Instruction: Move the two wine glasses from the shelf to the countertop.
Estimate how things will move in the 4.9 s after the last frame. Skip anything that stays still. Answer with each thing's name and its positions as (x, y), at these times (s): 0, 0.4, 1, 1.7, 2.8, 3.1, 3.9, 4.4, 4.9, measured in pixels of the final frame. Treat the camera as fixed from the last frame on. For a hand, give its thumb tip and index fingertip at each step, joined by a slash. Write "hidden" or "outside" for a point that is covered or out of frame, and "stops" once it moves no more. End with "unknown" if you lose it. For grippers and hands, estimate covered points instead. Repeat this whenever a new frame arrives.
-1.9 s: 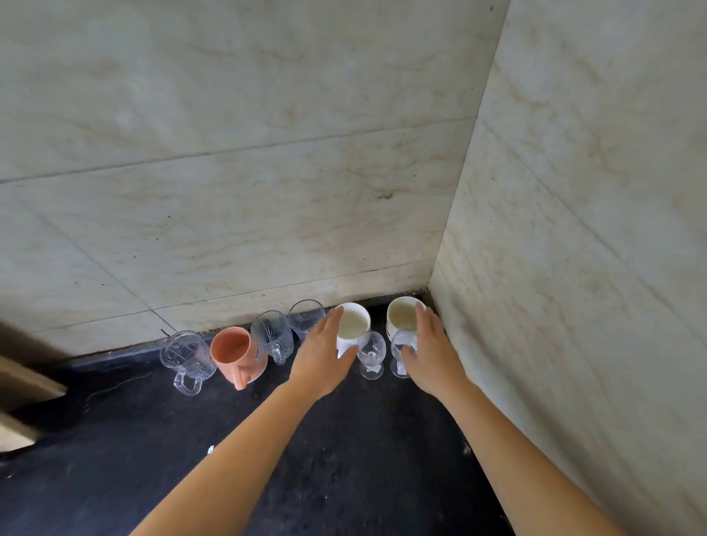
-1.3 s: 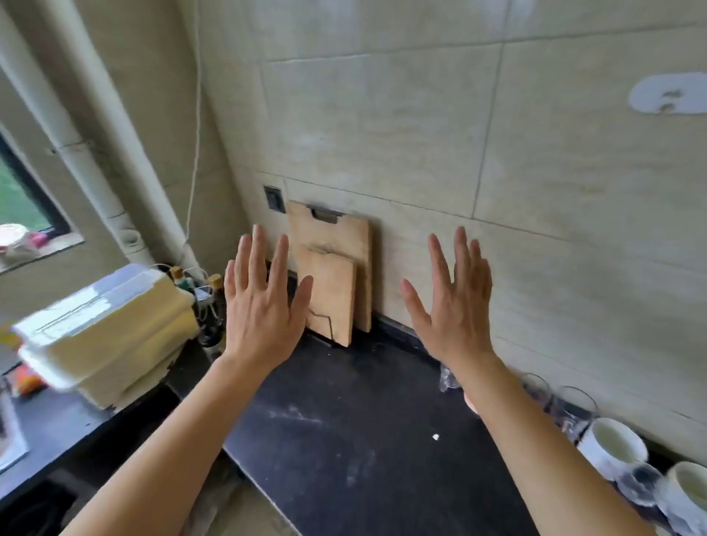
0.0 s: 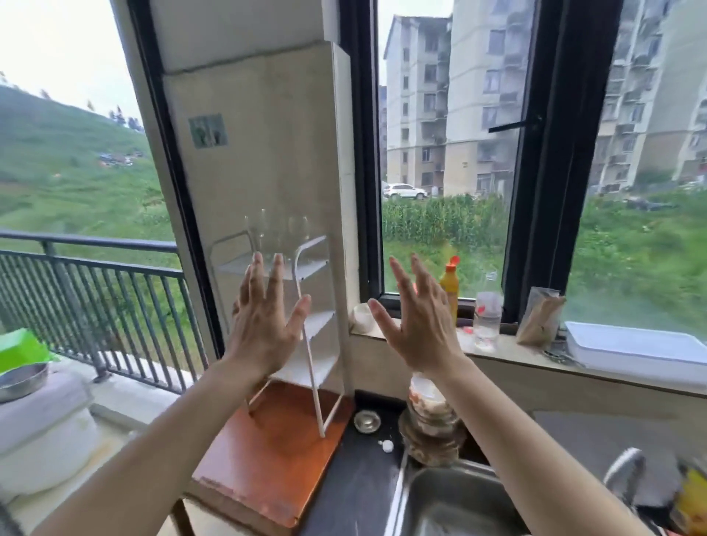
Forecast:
clear wine glass: (268, 238) (268, 238) (268, 238) (248, 222) (411, 534) hidden hidden hidden hidden
clear wine glass with sticker: (297, 238) (297, 238) (297, 238) (285, 223) outside hidden hidden hidden hidden
left hand: (306, 296)/(276, 254) (266, 242)/(237, 212) (279, 220)/(275, 212) (253, 212)/(240, 212) outside/(448, 463) unknown
right hand: (373, 301)/(393, 259) (305, 243)/(319, 215) (284, 223)/(298, 216) (276, 216)/(288, 217) unknown

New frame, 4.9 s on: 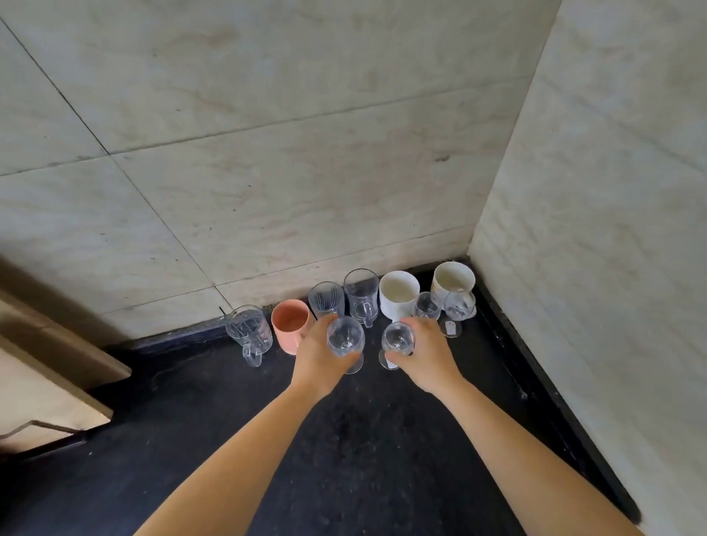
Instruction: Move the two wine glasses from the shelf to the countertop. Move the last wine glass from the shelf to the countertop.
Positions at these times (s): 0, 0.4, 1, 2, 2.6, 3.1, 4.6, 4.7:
clear wine glass: (346, 340) (353, 329) stops
clear wine glass with sticker: (397, 341) (386, 331) stops
left hand: (359, 353)/(359, 321) (365, 336)/(351, 308) (283, 247)/(263, 216) unknown
right hand: (386, 355)/(394, 331) (376, 338)/(385, 310) (356, 241)/(375, 210) unknown

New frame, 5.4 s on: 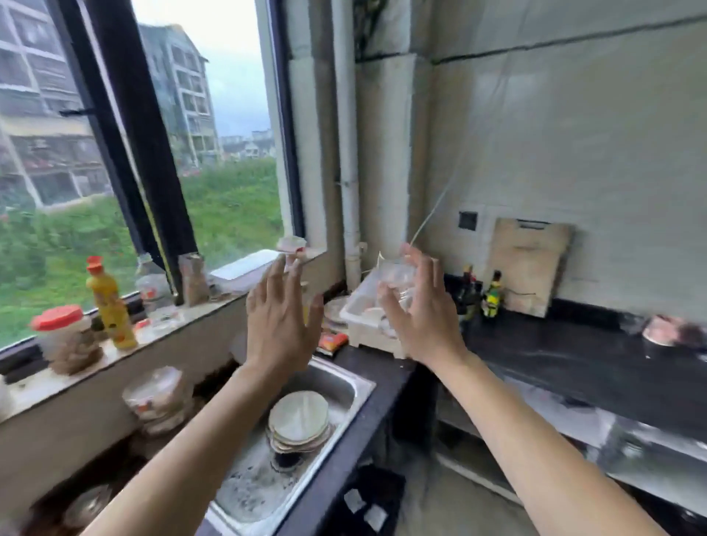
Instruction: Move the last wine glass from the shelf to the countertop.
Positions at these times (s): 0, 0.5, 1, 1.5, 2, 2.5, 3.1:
clear wine glass: (395, 287) (675, 311) outside outside outside (699, 323) (692, 320)
left hand: (318, 297)/(299, 268) (586, 304)/(569, 277) outside/(705, 249) outside (684, 324)/(671, 313) (648, 361)/(634, 349) (649, 362)/(636, 350)
right hand: (384, 283)/(404, 246) (651, 315)/(680, 290) outside outside outside (684, 333)/(703, 328) (677, 330)/(699, 324)

